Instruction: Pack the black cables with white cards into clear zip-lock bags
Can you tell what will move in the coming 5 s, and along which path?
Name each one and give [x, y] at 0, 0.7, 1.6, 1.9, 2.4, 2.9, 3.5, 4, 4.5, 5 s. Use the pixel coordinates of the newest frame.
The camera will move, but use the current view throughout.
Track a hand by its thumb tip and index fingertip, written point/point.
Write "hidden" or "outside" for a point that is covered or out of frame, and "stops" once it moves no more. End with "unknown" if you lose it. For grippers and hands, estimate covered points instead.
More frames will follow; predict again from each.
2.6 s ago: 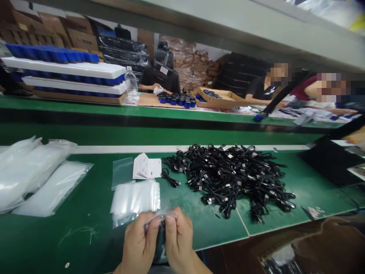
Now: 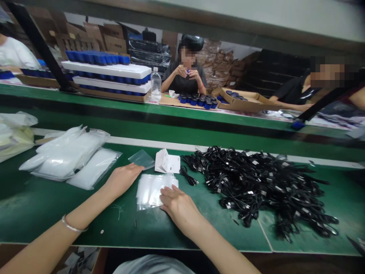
clear zip-lock bag: [141, 160] [172, 194] [172, 200] [173, 199] [167, 201] [165, 200] [166, 200] [162, 202] [164, 202] [153, 196]
left hand: [139, 171]/[145, 170] [163, 221]/[170, 207] [171, 213]/[169, 201] [172, 211]/[171, 201] [166, 213]/[163, 226] [170, 211]/[170, 223] [168, 209]/[164, 225] [165, 211]/[159, 225] [163, 213]/[157, 226] [155, 207]/[146, 221]
right hand: [161, 206]/[159, 204] [172, 199]/[173, 192] [173, 213]/[168, 218] [175, 214]/[168, 217] [176, 217]/[171, 214] [176, 212]/[170, 217] [174, 210]/[170, 220] [170, 211]/[166, 218] [180, 204]/[175, 214] [168, 189]/[168, 185]

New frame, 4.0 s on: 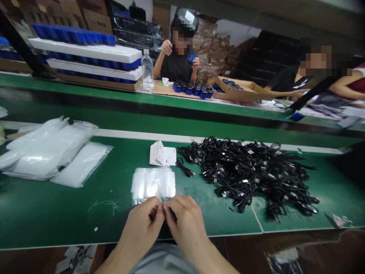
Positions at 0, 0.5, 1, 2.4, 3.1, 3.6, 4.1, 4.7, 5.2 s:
clear zip-lock bag: [159, 196] [160, 196] [148, 190] [135, 159] [153, 170] [170, 182] [168, 201] [163, 196] [162, 195]
white printed card: hidden hidden hidden [158, 202] [168, 193] hidden hidden hidden [166, 196]
coiled black USB cable: [184, 167] [184, 167] [184, 167] [184, 167] [184, 167] [184, 167] [184, 167] [175, 204] [173, 204]
left hand: [161, 205]/[155, 220] [160, 207]/[154, 221] [150, 201]/[142, 217] [141, 174]/[145, 175] [160, 188]/[156, 206] unknown
right hand: [167, 205]/[163, 212] [177, 198]/[173, 207] [164, 183]/[164, 179] [154, 212]/[172, 182] [179, 200]/[172, 197] [183, 197]/[184, 191] [176, 203]/[174, 207] [183, 203]/[176, 211] [188, 215]/[177, 204]

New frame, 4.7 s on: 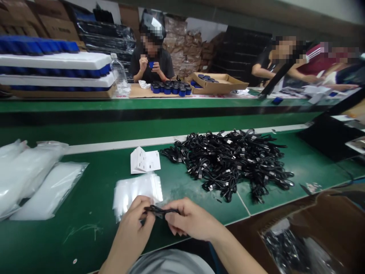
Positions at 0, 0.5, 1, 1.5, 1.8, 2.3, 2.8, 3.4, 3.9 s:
clear zip-lock bag: [145, 207] [145, 206] [144, 201] [154, 209] [155, 222] [159, 226] [165, 232] [160, 220] [158, 224]
white printed card: hidden [149, 205] hidden hidden hidden [160, 233] [167, 238] [163, 234] [159, 230]
coiled black USB cable: [161, 211] [160, 211] [159, 209] [154, 208] [151, 223] [154, 231] [163, 234] [161, 231] [159, 228]
left hand: [152, 207]/[155, 215] [147, 215]/[150, 224] [153, 223]/[156, 226] [161, 228]/[164, 226] [161, 224]/[160, 210] [151, 206]/[153, 213] [151, 211]/[150, 221] [151, 210]/[157, 216] [150, 212]/[152, 217]
right hand: [167, 210]/[160, 220] [173, 221]/[162, 212] [169, 222]/[156, 219] [167, 216]/[165, 216] [167, 218]/[167, 222] [168, 205]/[167, 215] [171, 207]/[173, 215] [154, 216]/[159, 220] [162, 208]/[161, 218]

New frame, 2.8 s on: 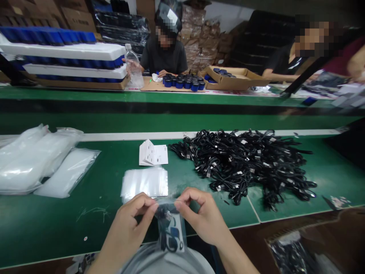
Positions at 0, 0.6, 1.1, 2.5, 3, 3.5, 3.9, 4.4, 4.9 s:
clear zip-lock bag: [170, 225] [165, 213] [164, 217] hidden hidden hidden hidden hidden hidden
white printed card: [172, 232] [168, 227] [164, 223] hidden hidden hidden hidden hidden hidden
clear zip-lock bag: hidden hidden hidden hidden [142, 190] [158, 205] [164, 197] [167, 185] [155, 184]
left hand: [157, 203]/[155, 212] [157, 202]/[163, 209] [156, 204]/[158, 209] unknown
right hand: [177, 202]/[179, 210] [160, 208]/[164, 213] [168, 202]/[167, 211] [144, 198]/[138, 198] [141, 207]/[135, 207] [167, 197]/[168, 207] [170, 205]/[170, 210] [173, 202]/[169, 209] [163, 208]/[155, 204]

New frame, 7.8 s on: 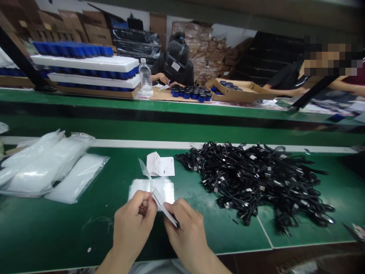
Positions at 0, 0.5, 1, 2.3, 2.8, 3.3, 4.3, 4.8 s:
clear zip-lock bag: [147, 179] [158, 198] [150, 205] [156, 211] [156, 209] [157, 209] [170, 204] [169, 202]
white printed card: [165, 209] [161, 201] [146, 205] hidden hidden hidden hidden hidden
coiled black USB cable: hidden hidden hidden [187, 190] [190, 187] [193, 188] [175, 206] [166, 198]
left hand: [152, 197]/[152, 204] [163, 213]/[165, 217] [163, 218]/[160, 231] [164, 208]/[161, 218] [164, 205]/[162, 214] [163, 205]/[163, 214] unknown
right hand: [169, 212]/[162, 210] [171, 213]/[173, 215] [164, 212]/[161, 215] [193, 190]/[190, 189] [193, 190]/[190, 188] [192, 192]/[192, 200] [177, 231]/[173, 219] [171, 211]/[182, 196]

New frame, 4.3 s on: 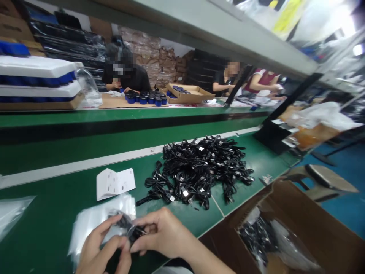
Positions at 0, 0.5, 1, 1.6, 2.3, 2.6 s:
clear zip-lock bag: [123, 227] [125, 224] [130, 248] [130, 270] [123, 247] [122, 243]
white printed card: hidden hidden [126, 263] outside [126, 252] [124, 248]
coiled black USB cable: [129, 227] [121, 221] [119, 249] [122, 260] [117, 251] [116, 248]
right hand: [130, 255]/[128, 242] [129, 233]/[141, 210] [138, 241]/[134, 239] [131, 264]/[140, 249] [141, 222]/[140, 229] [139, 224]/[140, 232]

